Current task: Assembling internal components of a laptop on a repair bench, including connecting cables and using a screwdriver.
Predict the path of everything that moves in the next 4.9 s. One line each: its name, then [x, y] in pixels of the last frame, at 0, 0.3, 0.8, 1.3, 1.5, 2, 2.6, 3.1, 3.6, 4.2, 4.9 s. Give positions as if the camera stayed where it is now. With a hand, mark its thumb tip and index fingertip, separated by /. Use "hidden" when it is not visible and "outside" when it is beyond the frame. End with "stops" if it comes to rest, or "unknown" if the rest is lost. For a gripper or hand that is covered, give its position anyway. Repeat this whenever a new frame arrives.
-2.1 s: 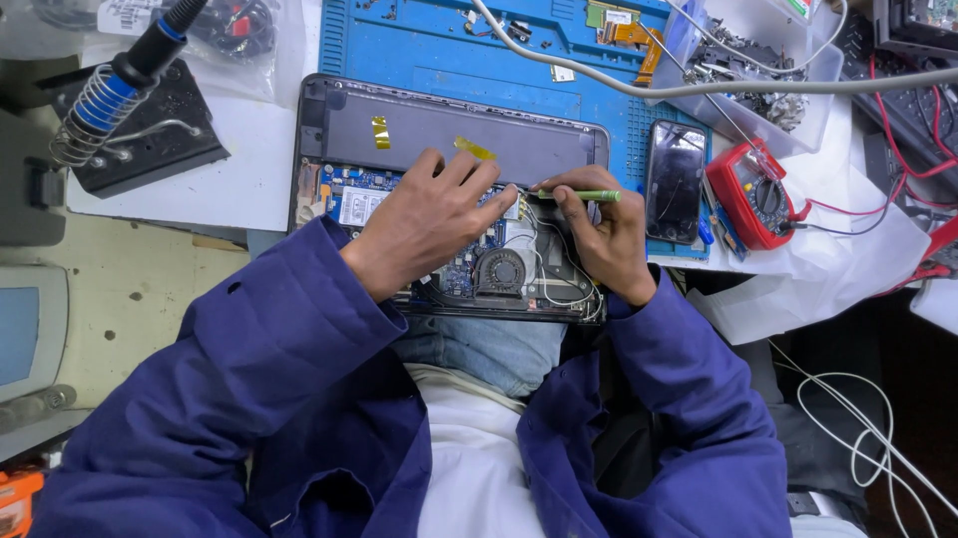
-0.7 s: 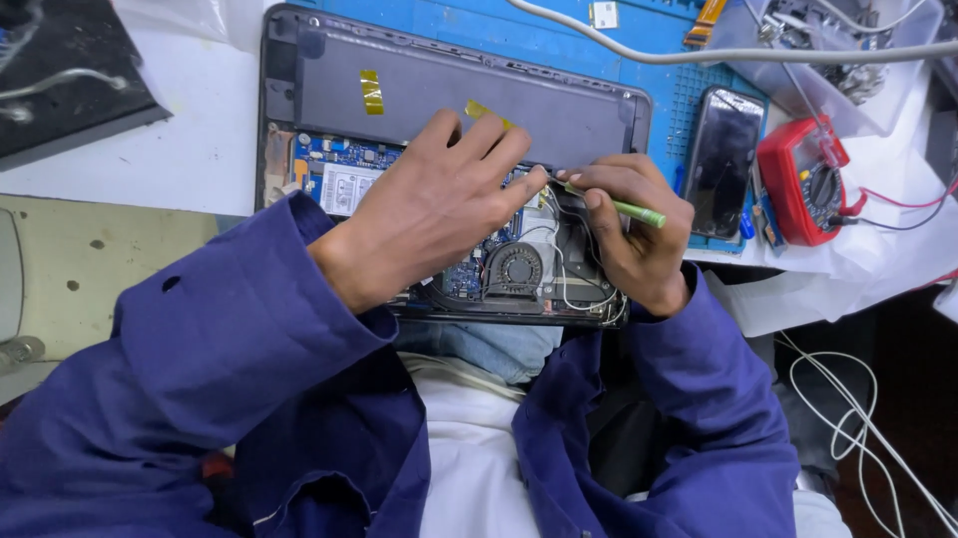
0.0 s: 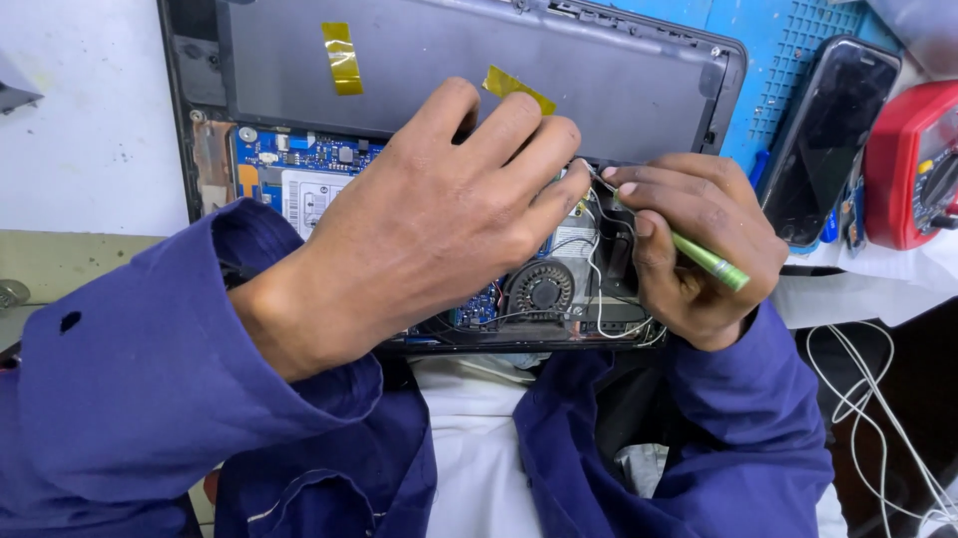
green precision screwdriver: [681, 242] [691, 234] [687, 239] [641, 237] [640, 238] [635, 233] [631, 225] outside [887, 392] [820, 274] [751, 241]
open laptop with exposed motherboard: [449, 164] [449, 164] [449, 164] [449, 164] [449, 164] [449, 164] [449, 164] [449, 164] [449, 164] [468, 189] [460, 182]
left hand: [542, 159]/[544, 156] [546, 163]/[528, 164] [518, 138]/[490, 178] [494, 132]/[480, 181] [498, 134]/[482, 185] [484, 133]/[470, 197] [488, 126]/[475, 182] [488, 299]/[501, 236] [397, 416]/[389, 353] [272, 309]/[321, 213] [277, 325]/[314, 234]
right hand: [650, 210]/[624, 196] [659, 212]/[631, 187] [657, 220]/[628, 196] [623, 277]/[593, 216] [619, 274]/[591, 220] [617, 269]/[590, 213] [610, 265]/[587, 209] [914, 335]/[937, 282] [811, 377]/[824, 370] [752, 267]/[735, 236] [716, 289]/[688, 256]

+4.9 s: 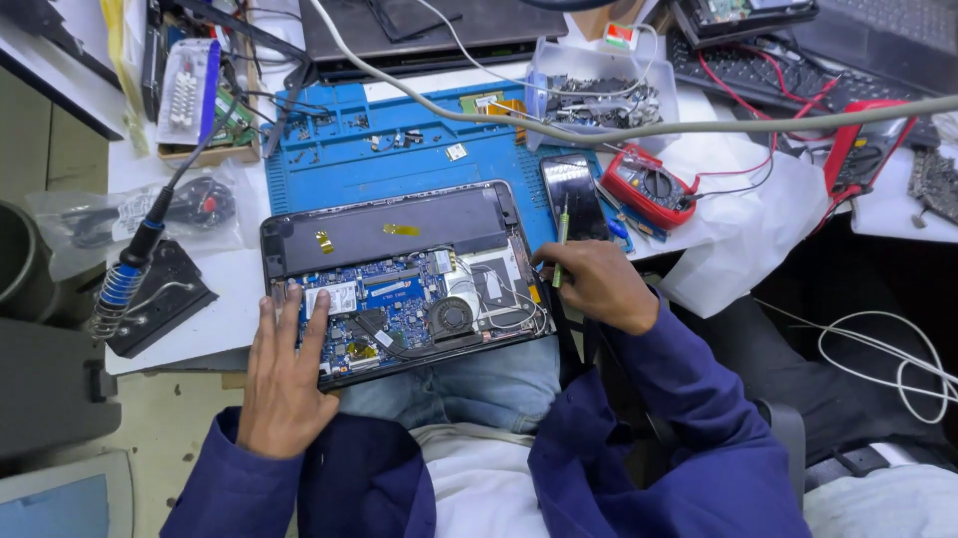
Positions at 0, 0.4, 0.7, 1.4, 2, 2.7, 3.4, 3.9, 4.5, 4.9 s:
green precision screwdriver: [561, 242] [552, 244] [557, 243] [554, 240] [563, 234] [563, 236] [564, 232] [551, 245] [555, 237] [558, 223]
left hand: [323, 391]/[323, 295] [463, 379]/[484, 274] [490, 225]/[521, 207] [481, 218]/[515, 211] [473, 245]/[500, 208] [446, 352]/[485, 309] [438, 355]/[437, 313] [432, 349]/[433, 313] [432, 349]/[433, 312] [434, 367]/[436, 320]
right hand: [569, 277]/[536, 265] [554, 278]/[527, 264] [540, 268]/[525, 256] [535, 265]/[514, 264] [531, 256]/[520, 253] [544, 257]/[522, 255] [524, 246]/[513, 245] [521, 254]/[510, 245] [526, 249]/[512, 234] [538, 239]/[517, 219]

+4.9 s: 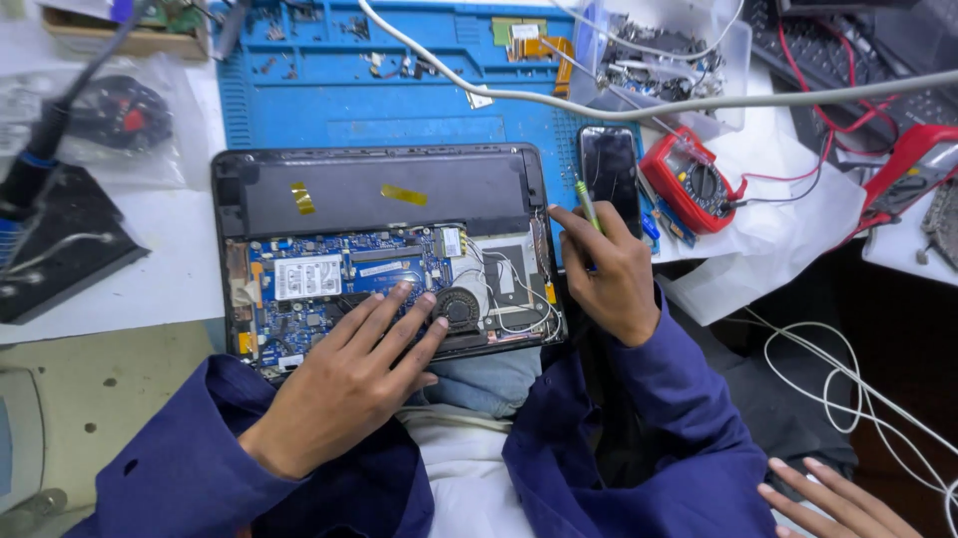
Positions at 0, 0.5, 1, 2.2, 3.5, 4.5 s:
green precision screwdriver: [590, 212] [572, 238] [559, 228] stops
left hand: [435, 376]/[444, 322] [416, 410]/[423, 353] [425, 386]/[440, 327] outside outside outside
right hand: [571, 233]/[553, 207] [558, 238]/[557, 207] [593, 297]/[592, 257] outside outside outside

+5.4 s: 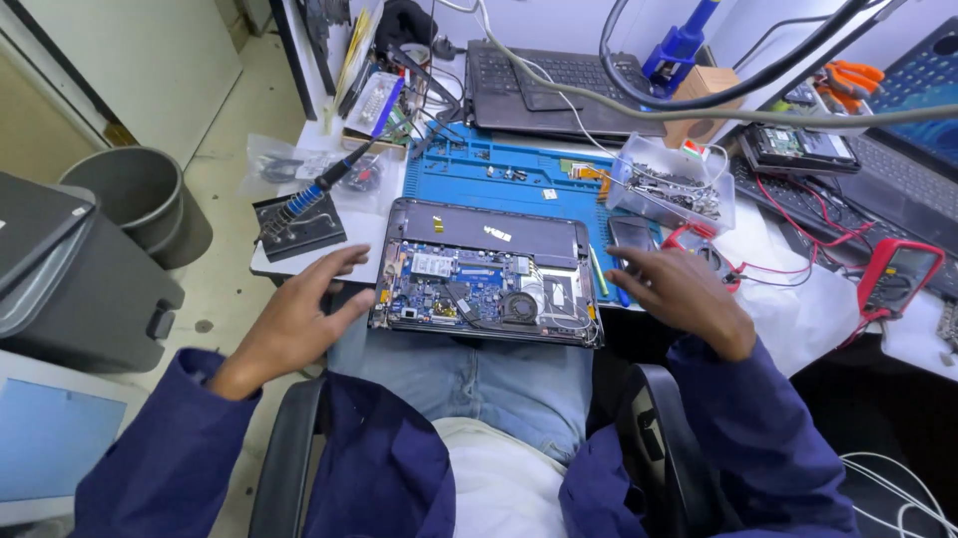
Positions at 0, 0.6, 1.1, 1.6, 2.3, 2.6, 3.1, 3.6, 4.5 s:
left hand: [372, 298]/[365, 251] [435, 298]/[439, 270] [436, 316]/[439, 289] [435, 310]/[439, 284] [437, 309]/[444, 291] [439, 310]/[445, 293] [437, 311]/[443, 292] stops
right hand: [612, 275]/[609, 258] [584, 312]/[585, 286] [578, 307]/[586, 296] [653, 297]/[663, 292] [655, 286]/[656, 302] [653, 286]/[657, 301] [645, 301]/[660, 302] [599, 252]/[648, 232] [606, 243]/[639, 225]

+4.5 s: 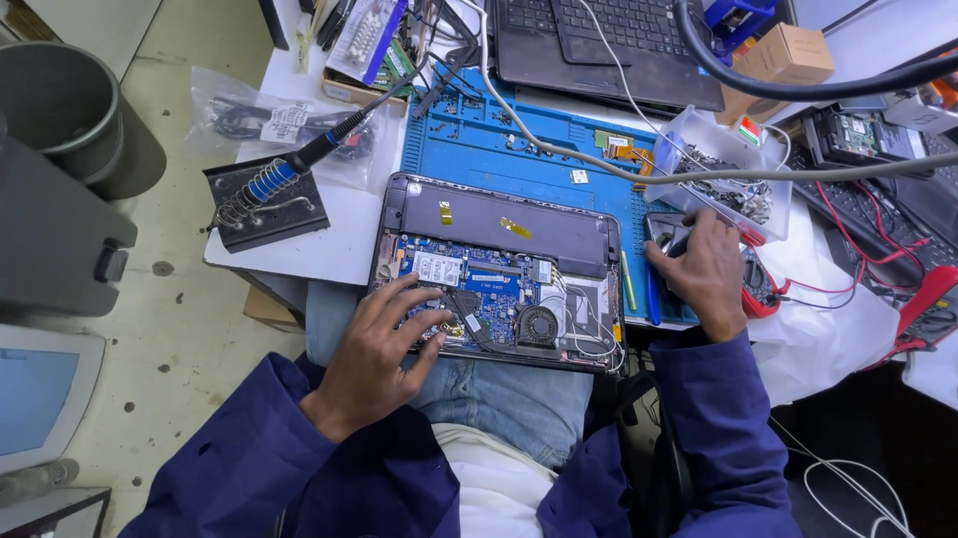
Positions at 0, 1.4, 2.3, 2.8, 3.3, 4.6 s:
left hand: [441, 336]/[453, 317] [445, 336]/[452, 317] [447, 313]/[444, 291] [442, 282]/[457, 250] [449, 308]/[449, 296] [405, 345]/[454, 302]
right hand: [646, 246]/[687, 226] [629, 305]/[651, 279] [567, 343]/[564, 309] [572, 348]/[568, 310] [571, 352]/[565, 312] [632, 292]/[628, 279]

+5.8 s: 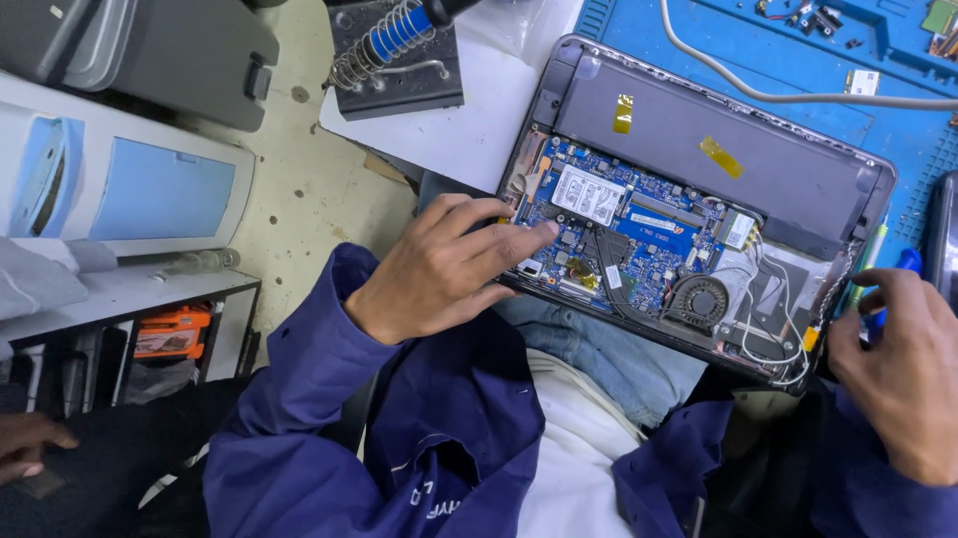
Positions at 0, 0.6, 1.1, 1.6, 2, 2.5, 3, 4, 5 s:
green precision screwdriver: [868, 263] [904, 270] [952, 321] [953, 348] [876, 387] hidden hidden hidden hidden
left hand: [514, 294]/[549, 233] [522, 263]/[537, 255] [560, 277]/[569, 276] [588, 292]/[606, 280] [650, 289]/[660, 277] [666, 251]/[654, 292] [686, 255]/[660, 282] [716, 268]/[704, 291] [801, 366]/[777, 362]
right hand: [853, 313]/[859, 282] [882, 289]/[908, 298] outside [952, 362]/outside [883, 446]/outside [740, 282]/[721, 277] [722, 279]/[717, 290] [778, 260]/[768, 268] [762, 255]/[761, 253]

